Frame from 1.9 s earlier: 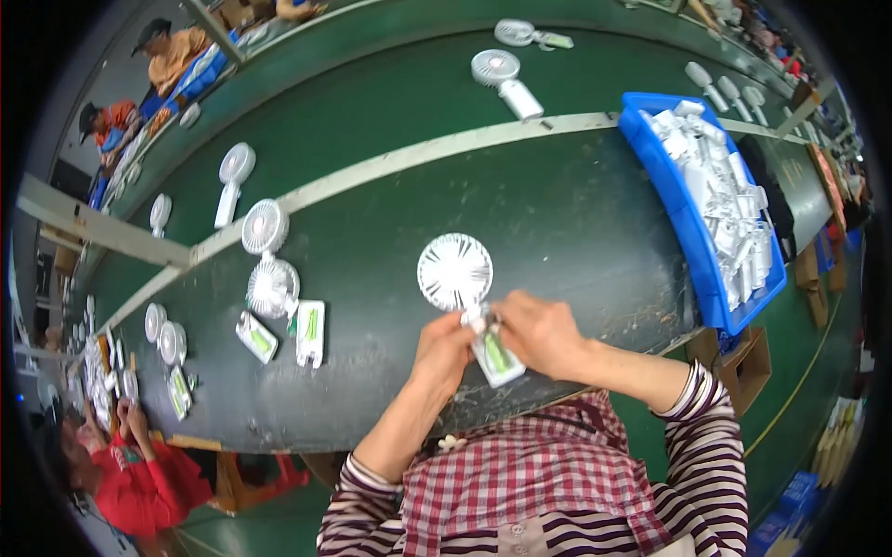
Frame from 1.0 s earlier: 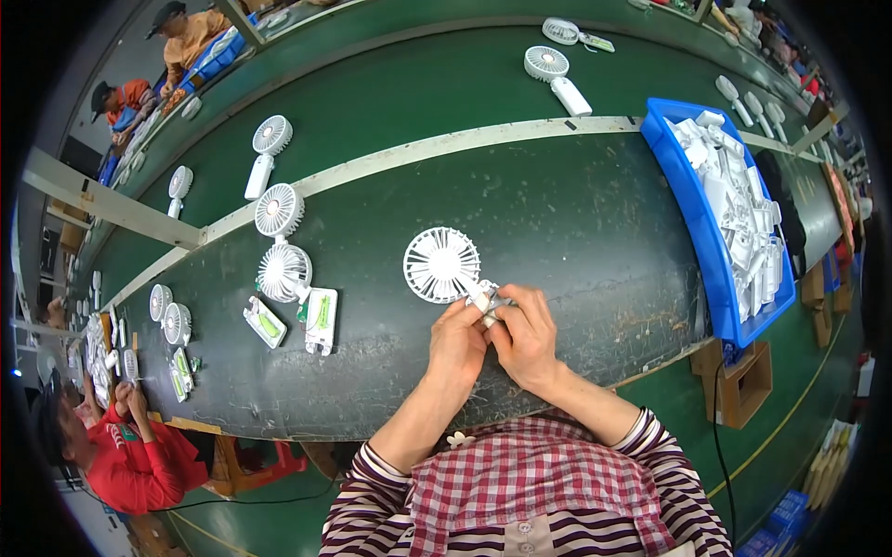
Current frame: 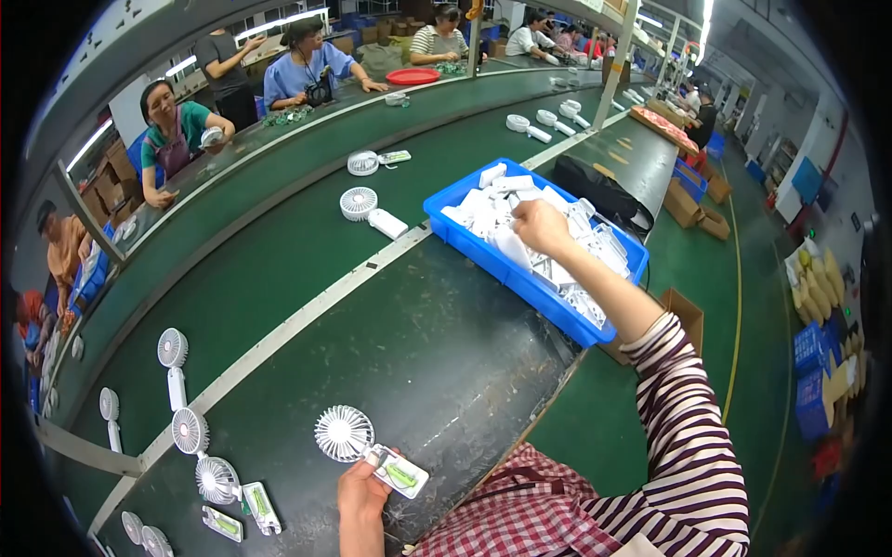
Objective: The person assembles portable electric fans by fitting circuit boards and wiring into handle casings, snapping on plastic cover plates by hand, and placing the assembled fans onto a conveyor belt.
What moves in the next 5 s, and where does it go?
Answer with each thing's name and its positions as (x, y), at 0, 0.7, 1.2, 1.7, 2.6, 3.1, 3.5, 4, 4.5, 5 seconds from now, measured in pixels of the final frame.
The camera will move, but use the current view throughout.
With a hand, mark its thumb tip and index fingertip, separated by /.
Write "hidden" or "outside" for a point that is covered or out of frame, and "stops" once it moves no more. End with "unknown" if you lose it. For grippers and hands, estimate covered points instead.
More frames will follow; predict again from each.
white plastic cover plate: hidden hidden hidden (533, 249) (402, 469) (404, 469) (411, 470) (407, 470) (405, 471) (399, 460)
left hand: (368, 456)/(377, 448) (373, 456)/(381, 450) (373, 466)/(380, 458) (386, 459)/(394, 452) (366, 453)/(390, 444) (369, 450)/(392, 442) (388, 449)/(401, 446) (379, 453)/(393, 447) (372, 455)/(384, 443) (375, 457)/(383, 440)
right hand: (512, 230)/(510, 221) (545, 234)/(560, 236) (557, 278)/(552, 260) (552, 266)/(538, 235) (424, 485)/(406, 450) (425, 489)/(406, 451) (425, 491)/(407, 452) (421, 476)/(423, 452) (405, 477)/(410, 472) (390, 478)/(394, 458)

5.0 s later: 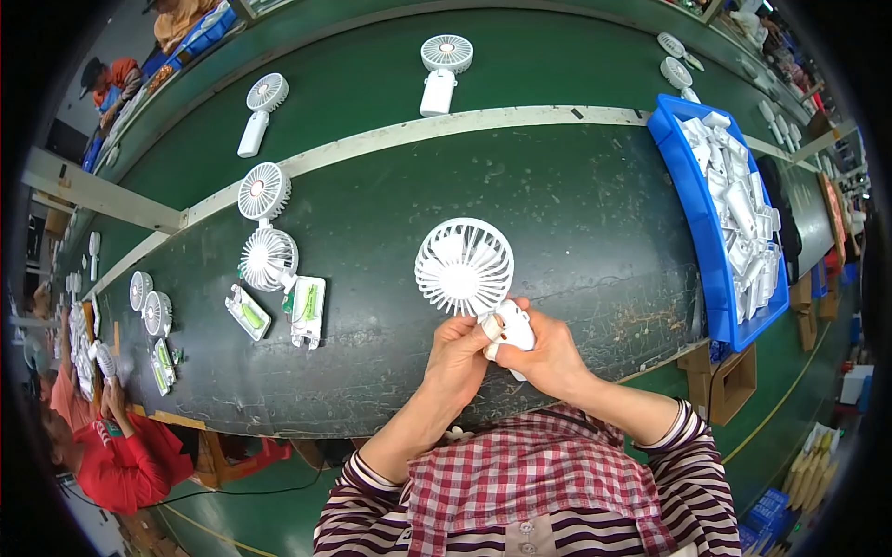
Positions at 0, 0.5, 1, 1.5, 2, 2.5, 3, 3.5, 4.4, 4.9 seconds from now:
white handheld fan: (477, 285) (471, 287) (464, 284) (453, 279) (456, 267) (471, 262) (468, 268) (496, 117) (498, 58) (528, 56)
white plastic cover plate: (513, 333) (509, 335) (509, 326) (493, 320) (493, 312) (498, 313) (494, 317) (508, 149) (510, 75) (540, 77)
left hand: (495, 317)/(507, 300) (495, 318)/(508, 303) (495, 314)/(508, 295) (492, 316)/(500, 298) (492, 301)/(498, 291) (493, 298)/(504, 279) (495, 303)/(500, 286) (472, 287)/(476, 272) (488, 280)/(488, 271) (401, 314)/(395, 301)
right hand: (492, 349)/(502, 325) (492, 351)/(506, 331) (496, 347)/(512, 324) (484, 344)/(501, 320) (487, 330)/(500, 311) (500, 334)/(493, 322) (493, 333)/(484, 326) (505, 143)/(499, 139) (450, 90)/(462, 64) (265, 211)/(280, 150)

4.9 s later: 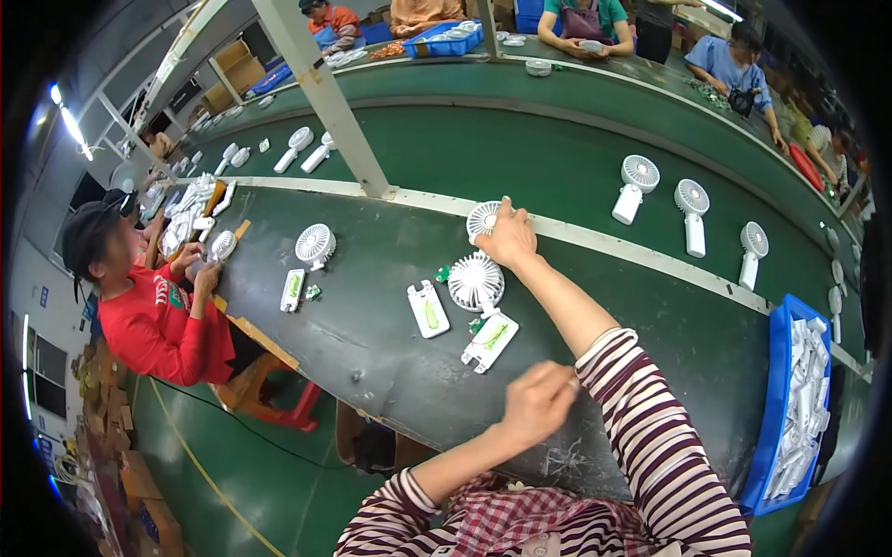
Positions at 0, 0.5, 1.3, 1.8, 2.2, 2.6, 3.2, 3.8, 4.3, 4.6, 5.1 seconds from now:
white fan head with wired circuit board: (488, 223) (574, 267) (694, 394) (708, 399) (711, 385) (668, 392) (654, 395) (636, 381) (662, 406) (672, 422) (642, 386)
white handle casing with green battery: (428, 309) (428, 309) (668, 350) (625, 347) (585, 412) (594, 433) (603, 446) (588, 443) (593, 468) (592, 473) (610, 449)
left hand: (573, 382)/(576, 370) (501, 380)/(500, 364) (662, 332)/(691, 330) (631, 355)/(630, 346) (606, 396)/(603, 401) (608, 438)/(607, 420) (627, 427)/(620, 424) (609, 406)/(609, 421) (621, 444)/(616, 453) (620, 457)/(612, 465) (617, 414)/(623, 422)
right hand: (480, 238)/(514, 198) (574, 274)/(602, 249) (675, 432)/(709, 390) (691, 420)/(718, 385) (729, 379)/(723, 364) (680, 359)/(666, 353) (657, 361)/(647, 359) (635, 438)/(645, 425) (610, 441)/(623, 423) (612, 452)/(620, 436) (623, 449)/(631, 442)

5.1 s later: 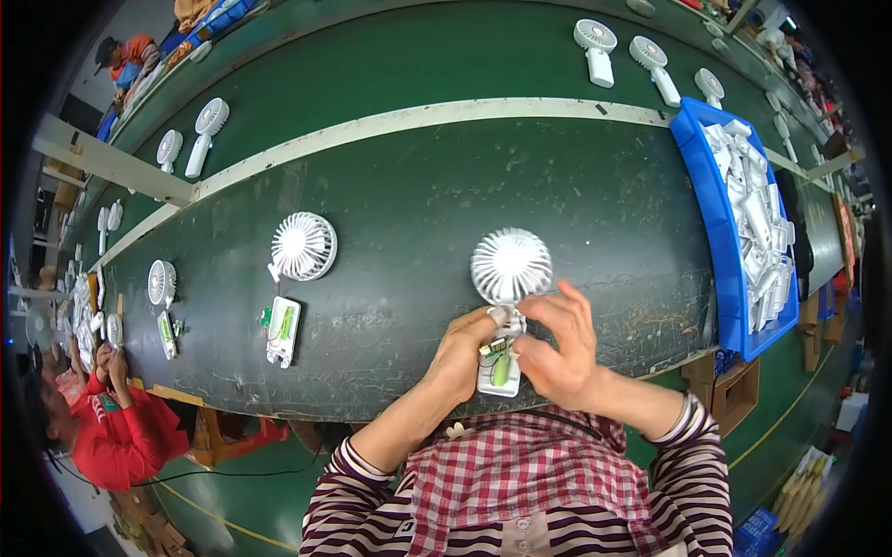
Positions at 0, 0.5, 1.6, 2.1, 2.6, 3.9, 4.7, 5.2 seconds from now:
white fan head with wired circuit board: (511, 266) (489, 248) (504, 263) (503, 265) (502, 268) (504, 274) (506, 275) (489, 264)
white handle casing with green battery: (500, 361) (505, 337) (515, 354) (515, 355) (512, 360) (512, 369) (507, 367) (501, 351)
left hand: (501, 308)/(517, 312) (494, 298)/(506, 295) (484, 305)/(519, 305) (484, 306)/(518, 307) (504, 324)/(515, 319) (504, 328)/(514, 325) (498, 329)/(509, 320) (493, 321)/(503, 313)
right hand: (525, 350)/(525, 342) (524, 343)/(527, 342) (543, 317)/(537, 307) (545, 324)/(534, 313) (532, 344)/(530, 325) (530, 343)/(526, 331) (523, 337)/(523, 332) (752, 224)/(753, 210)

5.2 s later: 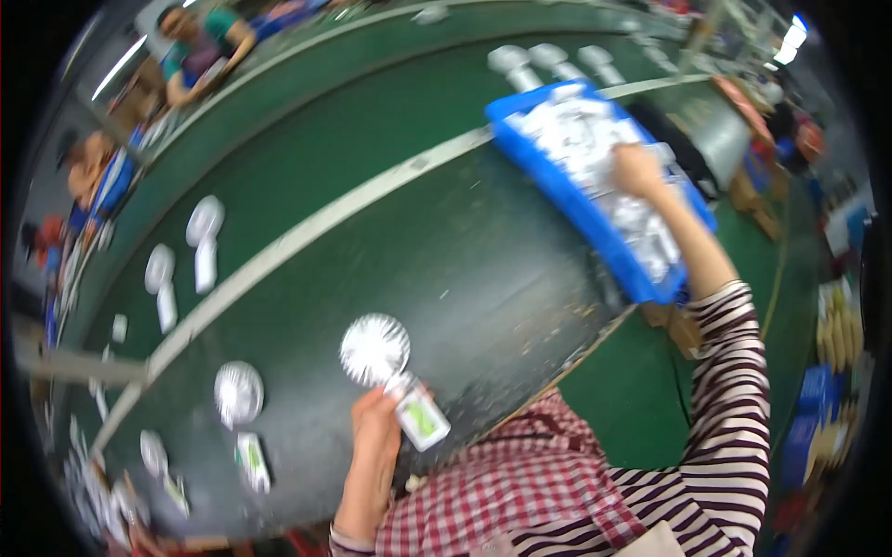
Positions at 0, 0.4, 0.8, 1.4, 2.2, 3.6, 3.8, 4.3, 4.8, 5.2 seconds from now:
white fan head with wired circuit board: (375, 350) (362, 347) (361, 361) (354, 369) (350, 371) (346, 370) (345, 370) (337, 375) (334, 366) (333, 362)
white handle casing with green battery: (420, 414) (411, 407) (415, 416) (413, 419) (405, 426) (396, 416) stops
white plastic cover plate: hidden (615, 140) (454, 336) (444, 362) (386, 432) (378, 418) (381, 417) (394, 419) stops
left hand: (399, 393)/(408, 382) (404, 379)/(413, 373) (404, 387)/(414, 379) (411, 387)/(423, 379) (410, 386)/(424, 378) (384, 380)/(408, 372) (384, 379)/(409, 372) (409, 381)/(423, 377) (397, 384)/(413, 375) (392, 388)/(408, 372)
right hand: (617, 170)/(613, 156) (618, 157)/(615, 123) (483, 305)/(487, 320) (500, 366)/(481, 334) (467, 434)/(442, 395) (437, 421)/(435, 386) (440, 421)/(434, 385) (442, 427)/(432, 385) (428, 416)/(439, 401) (422, 420)/(430, 411)

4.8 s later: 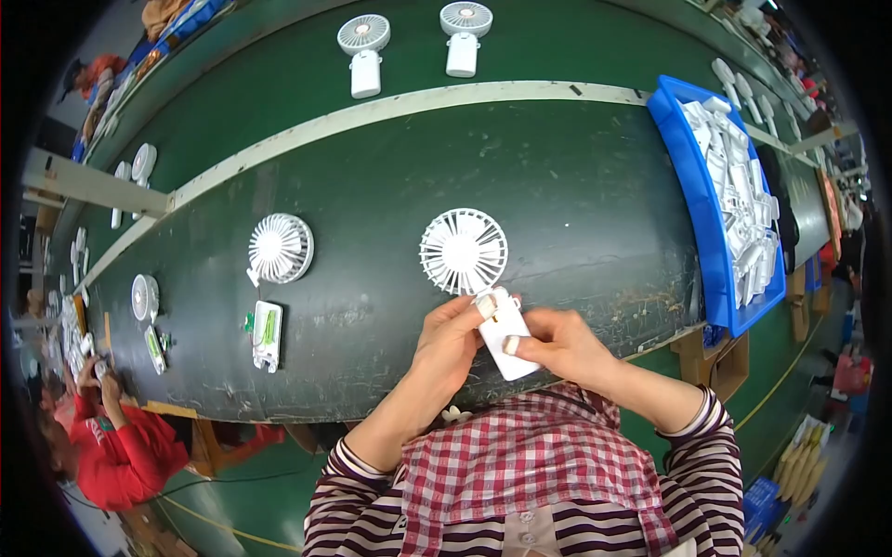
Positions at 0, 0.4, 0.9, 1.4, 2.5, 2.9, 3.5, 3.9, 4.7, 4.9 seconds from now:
white fan head with wired circuit board: (464, 251) (472, 245) (471, 249) (466, 243) (358, 30) stops
white handle casing with green battery: (507, 337) (512, 335) (519, 324) (510, 320) (358, 70) stops
white plastic cover plate: (507, 336) (512, 334) (520, 321) (510, 317) (358, 70) stops
white fan head with wired circuit board: (280, 248) (280, 248) (280, 248) (280, 248) (280, 248) (278, 255) (363, 259) (508, 282) (539, 265) (522, 277)
white handle casing with green battery: (266, 334) (266, 334) (266, 334) (266, 334) (266, 334) (266, 334) (288, 323) (383, 284) (461, 329) (474, 344)
left hand: (490, 298)/(502, 295) (487, 300)/(503, 290) (501, 310)/(509, 291) (510, 311)/(508, 282) (290, 98)/(279, 90) (266, 330)/(234, 307) (278, 333)/(290, 290) (374, 291)/(357, 242) (472, 314)/(475, 302) (487, 330)/(496, 314)
right hand: (509, 345)/(518, 333) (503, 347)/(507, 340) (497, 341)/(504, 316) (498, 330)/(503, 308) (526, 288)/(524, 263) (317, 263)/(295, 211) (393, 275)/(345, 226) (527, 310)/(504, 252) (556, 303)/(540, 260) (545, 304)/(519, 272)

